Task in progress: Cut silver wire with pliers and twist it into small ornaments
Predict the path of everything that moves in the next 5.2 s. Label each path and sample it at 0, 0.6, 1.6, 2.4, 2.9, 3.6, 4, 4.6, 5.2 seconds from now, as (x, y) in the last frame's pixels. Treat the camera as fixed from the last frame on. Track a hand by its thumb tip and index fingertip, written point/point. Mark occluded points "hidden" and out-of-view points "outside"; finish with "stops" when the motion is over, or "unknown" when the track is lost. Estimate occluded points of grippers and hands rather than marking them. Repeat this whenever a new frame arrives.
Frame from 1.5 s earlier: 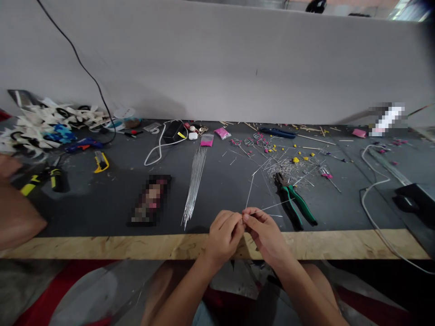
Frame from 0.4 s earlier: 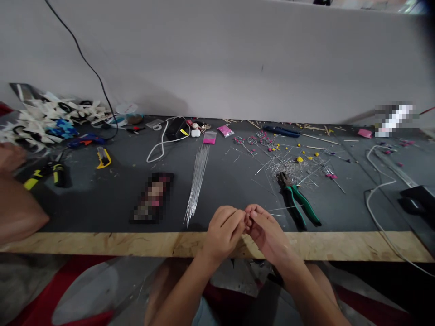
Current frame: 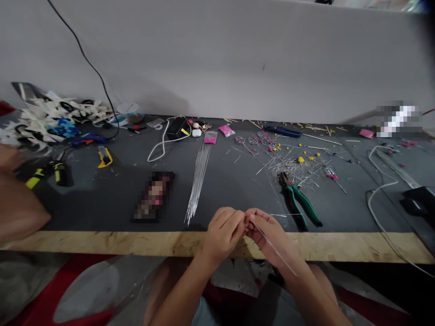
bent silver wire ornament: (247, 216) (246, 216) (242, 211) (244, 210) (245, 209) (241, 212) (240, 212) (243, 207) (248, 209)
left hand: (240, 219)/(245, 222) (241, 218)/(247, 221) (239, 212)/(240, 217) (238, 216)/(245, 217) (242, 214)/(248, 215) (237, 213)/(241, 218) (235, 214)/(239, 219) (241, 204)/(241, 210) (246, 211)/(246, 214)
right hand: (248, 215)/(248, 219) (246, 217)/(248, 216) (245, 215)/(241, 214) (246, 210)/(245, 210) (248, 208)/(248, 210) (247, 208)/(244, 211) (240, 214)/(240, 213) (247, 209)/(243, 209) (251, 210)/(249, 211)

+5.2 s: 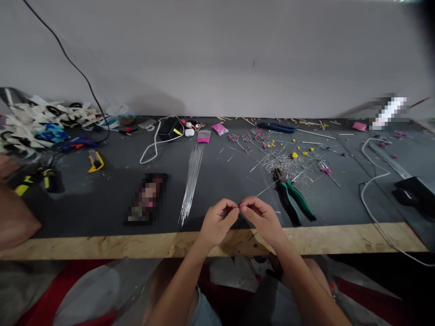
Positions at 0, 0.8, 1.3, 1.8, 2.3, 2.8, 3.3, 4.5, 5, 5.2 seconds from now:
bent silver wire ornament: (240, 206) (235, 204) (238, 203) (240, 202) (240, 203) (240, 203) (238, 206) (237, 213) (234, 214) (231, 216)
left hand: (238, 209)/(238, 212) (232, 210)/(235, 207) (235, 212)/(240, 209) (236, 213)/(242, 208) (236, 213)/(242, 209) (237, 212)/(241, 210) (235, 208)/(237, 212) (232, 217)/(236, 215) (230, 214)/(230, 220) (230, 216)/(223, 222)
right hand: (243, 207)/(241, 208) (240, 205)/(239, 204) (240, 202)/(238, 203) (241, 202)/(240, 204) (242, 203)/(239, 205) (241, 203)/(239, 205) (239, 205)/(239, 206) (237, 213)/(240, 216) (235, 217)/(234, 216) (233, 218)/(230, 219)

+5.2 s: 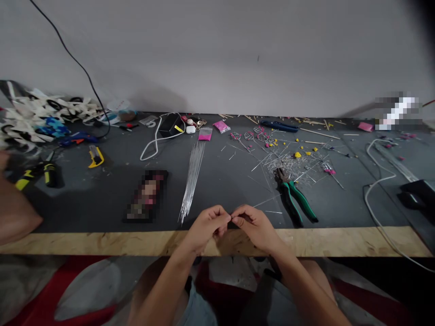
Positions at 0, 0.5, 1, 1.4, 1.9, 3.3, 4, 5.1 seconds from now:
bent silver wire ornament: (232, 216) (234, 210) stops
left hand: (230, 216)/(224, 223) (230, 212)/(230, 215) (233, 215)/(238, 213) (234, 208)/(232, 219) (229, 210)/(233, 210) (234, 215)/(238, 215) (228, 212)/(235, 209) (228, 214)/(234, 211)
right hand: (234, 218)/(231, 220) (236, 211)/(234, 207) (238, 206)/(236, 206) (239, 207)/(238, 209) (234, 209)/(232, 204) (238, 207)/(237, 205) (235, 209)/(234, 204) (236, 210)/(236, 206)

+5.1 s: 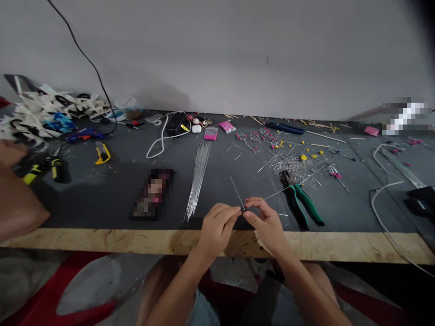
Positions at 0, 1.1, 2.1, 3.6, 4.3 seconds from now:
left hand: (236, 215)/(242, 212) (236, 211)/(240, 209) (239, 218)/(248, 212) (237, 205)/(239, 210) (239, 213)/(242, 210)

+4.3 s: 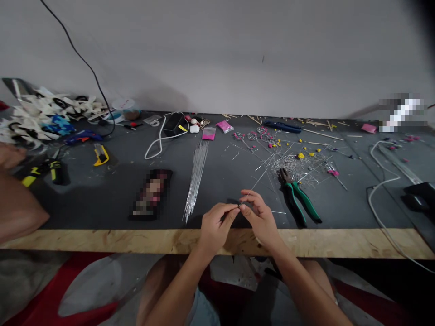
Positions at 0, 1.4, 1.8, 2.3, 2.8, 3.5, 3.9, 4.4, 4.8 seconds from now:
bent silver wire ornament: (240, 206) (243, 206) (241, 209) (240, 208) (243, 209) (241, 221) (238, 224) (234, 218) (241, 214)
left hand: (236, 211)/(239, 209) (235, 212)/(244, 208) (233, 211)/(242, 207) (236, 209)/(240, 209) (237, 216)/(243, 212) (237, 224)/(237, 229) (234, 226)/(232, 237) (231, 215)/(229, 229) (239, 213)/(235, 228)
right hand: (242, 206)/(241, 204) (248, 201)/(245, 206) (243, 209)/(241, 214) (242, 208)/(238, 211) (243, 207)/(242, 215) (243, 222)/(241, 226) (240, 223)/(238, 228) (238, 218)/(234, 220) (245, 215)/(240, 217)

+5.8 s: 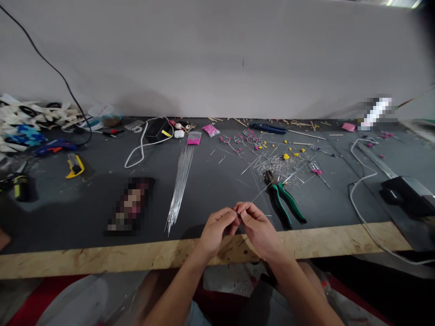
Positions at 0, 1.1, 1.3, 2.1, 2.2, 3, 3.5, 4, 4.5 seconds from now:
bent silver wire ornament: (238, 213) (223, 213) (226, 212) stops
left hand: (235, 211)/(236, 224) (222, 210)/(219, 223) (222, 213)/(225, 224) (226, 218)/(231, 225) (225, 218)/(231, 221) (224, 216)/(230, 220) (226, 211)/(228, 224) (225, 216)/(229, 226) (222, 214)/(227, 222)
right hand: (242, 210)/(240, 213) (227, 213)/(223, 214) (230, 211)/(230, 210) (229, 210)/(227, 214) (229, 208)/(228, 213) (230, 208)/(227, 212) (231, 208)/(228, 213) (228, 210)/(230, 214) (226, 216)/(225, 212)

